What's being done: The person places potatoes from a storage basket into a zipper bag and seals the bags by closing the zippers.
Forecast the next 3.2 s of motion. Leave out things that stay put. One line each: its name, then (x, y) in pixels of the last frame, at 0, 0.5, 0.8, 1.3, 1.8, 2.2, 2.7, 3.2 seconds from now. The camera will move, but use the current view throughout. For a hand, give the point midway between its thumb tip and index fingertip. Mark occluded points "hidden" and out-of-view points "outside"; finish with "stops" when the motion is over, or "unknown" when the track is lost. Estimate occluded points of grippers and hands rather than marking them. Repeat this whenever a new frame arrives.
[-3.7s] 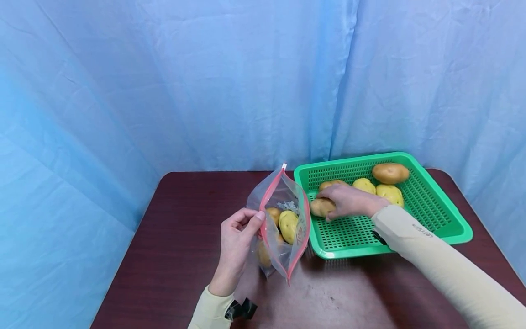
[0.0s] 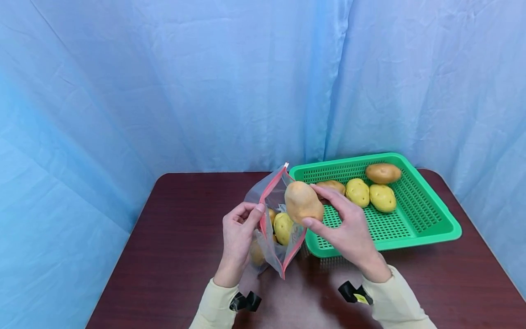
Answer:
clear zipper bag with pink seal: (275, 225) (275, 224) (275, 225) (275, 226) (275, 225) (270, 223) (264, 221) (275, 228)
light tan potato: (303, 204) (290, 207) (288, 209) (280, 216) (270, 214) (266, 215) (255, 219) (259, 217)
left hand: (267, 207) (269, 206) (269, 206) (268, 205) (262, 204) (248, 203) (237, 206) (250, 209)
right hand: (310, 204) (295, 206) (291, 208) (289, 210) (312, 209) (300, 197) (295, 188) (316, 196)

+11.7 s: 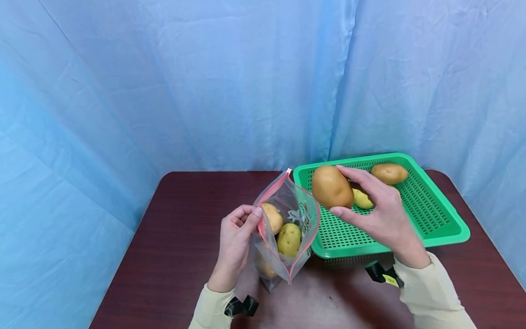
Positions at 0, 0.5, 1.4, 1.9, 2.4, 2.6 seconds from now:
brown oval potato: (332, 188) (318, 198) (292, 225) (287, 243) (285, 244) hidden
left hand: (265, 212) (265, 212) (263, 210) (259, 209) (254, 202) unknown
right hand: (336, 190) (321, 200) (297, 228) (318, 201) (322, 201) unknown

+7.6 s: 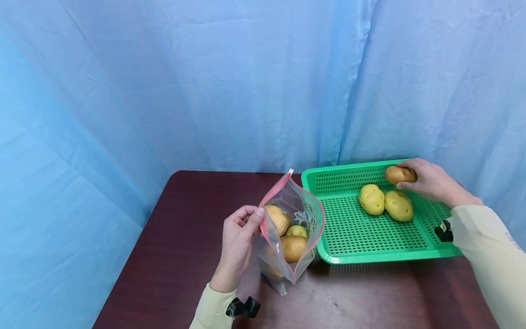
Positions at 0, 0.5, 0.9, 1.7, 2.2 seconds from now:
brown oval potato: (401, 175) (411, 169) (416, 172) (407, 187) (391, 194)
right hand: (398, 176) (409, 171) (412, 174) (406, 189) (394, 196)

